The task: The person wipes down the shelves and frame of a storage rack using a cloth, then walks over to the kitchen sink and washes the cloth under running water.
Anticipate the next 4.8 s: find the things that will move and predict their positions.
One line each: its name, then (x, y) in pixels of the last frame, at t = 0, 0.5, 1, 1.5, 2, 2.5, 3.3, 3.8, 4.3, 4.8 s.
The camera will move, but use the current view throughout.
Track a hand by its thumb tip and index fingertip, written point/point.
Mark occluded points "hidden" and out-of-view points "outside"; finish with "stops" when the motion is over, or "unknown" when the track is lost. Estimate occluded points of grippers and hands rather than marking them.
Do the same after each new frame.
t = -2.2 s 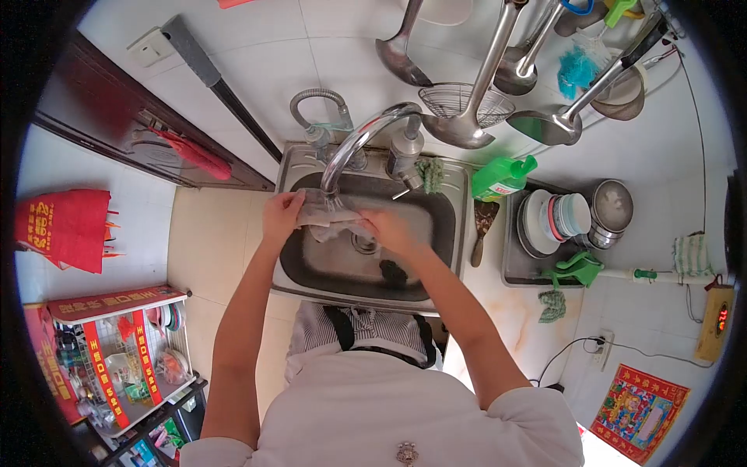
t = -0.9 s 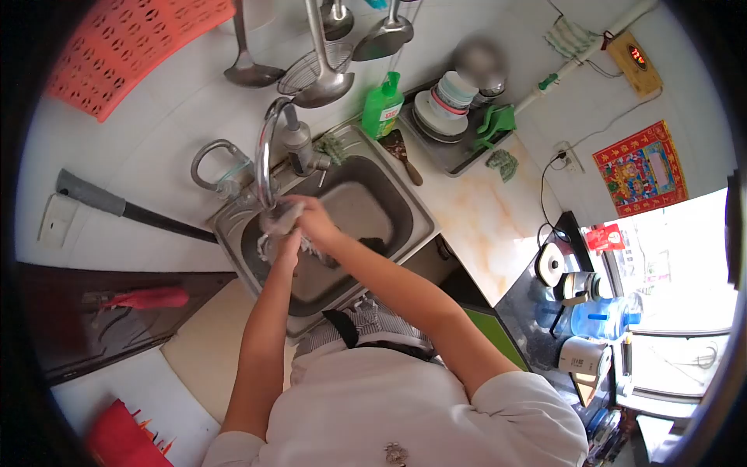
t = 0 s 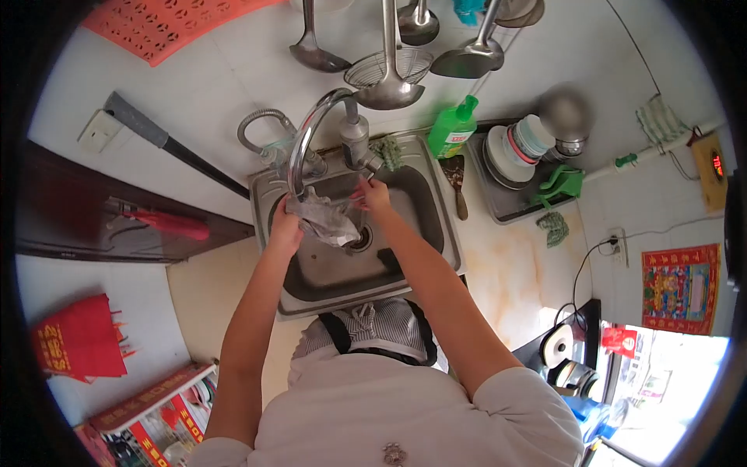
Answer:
grey cleaning cloth: (324, 218) (319, 217) (318, 220) (312, 223) (319, 219) (311, 217) (317, 238) (314, 228) (292, 221) (313, 219)
left hand: (304, 203)/(299, 189) (308, 216)/(297, 212) (304, 219)/(310, 208) (299, 215)/(298, 203) (283, 232)/(274, 222) (266, 217)/(259, 205) (303, 199)/(311, 204) (302, 199)/(308, 202) (244, 217)/(259, 208) (291, 211)/(310, 201)
right hand: (358, 177)/(357, 187) (331, 201)/(330, 206) (334, 209)/(320, 221) (324, 218)/(319, 208) (346, 192)/(345, 166) (350, 198)/(356, 195) (310, 189)/(314, 199) (326, 207)/(349, 175) (328, 215)/(328, 203) (325, 213)/(321, 182)

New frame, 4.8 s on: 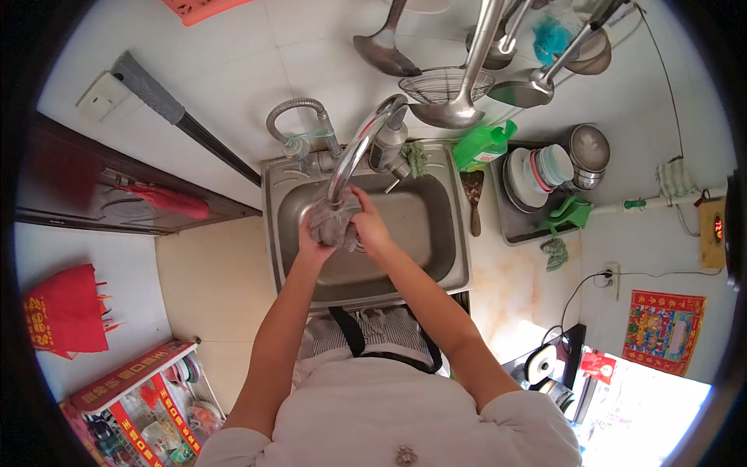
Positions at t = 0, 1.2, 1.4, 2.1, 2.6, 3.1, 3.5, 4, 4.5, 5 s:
grey cleaning cloth: (334, 222) (334, 230) (342, 232) (327, 225) (339, 230) (336, 225) (334, 222) (323, 226) (341, 220) (341, 241)
left hand: (310, 209)/(330, 200) (314, 213)/(331, 208) (325, 210)/(334, 208) (302, 209)/(326, 201) (313, 204)/(322, 209) (302, 212)/(327, 206) (306, 208)/(323, 204) (324, 236)/(311, 210) (312, 208)/(310, 200) (306, 245)/(302, 225)
right hand: (351, 218)/(348, 185) (341, 211)/(338, 207) (341, 212)/(346, 208) (353, 196)/(352, 192) (337, 214)/(348, 221) (320, 213)/(345, 207) (329, 207)/(343, 215) (334, 207)/(328, 215) (380, 190)/(377, 208) (374, 226)/(386, 229)

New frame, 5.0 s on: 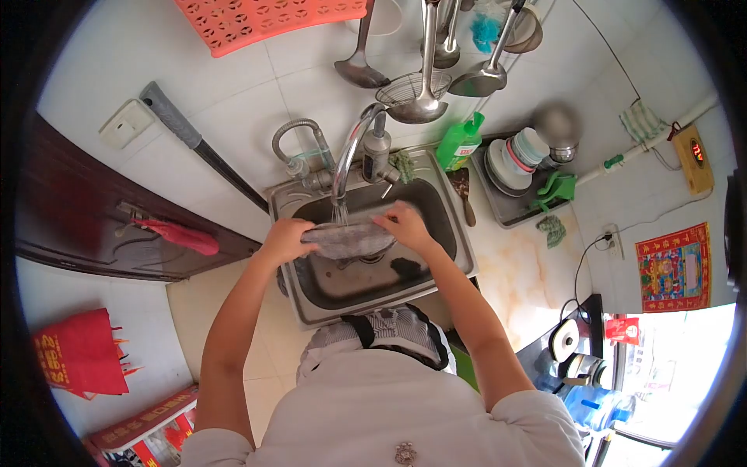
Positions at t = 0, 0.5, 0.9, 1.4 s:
grey cleaning cloth: (348, 238) (352, 222) (332, 233) (314, 223)
left hand: (318, 245)/(312, 229) (350, 244)/(338, 226) (324, 216)/(332, 213) (300, 207)/(307, 202)
right hand: (375, 221)/(386, 223) (366, 185)/(354, 195) (346, 231)/(347, 219) (343, 250)/(344, 232)

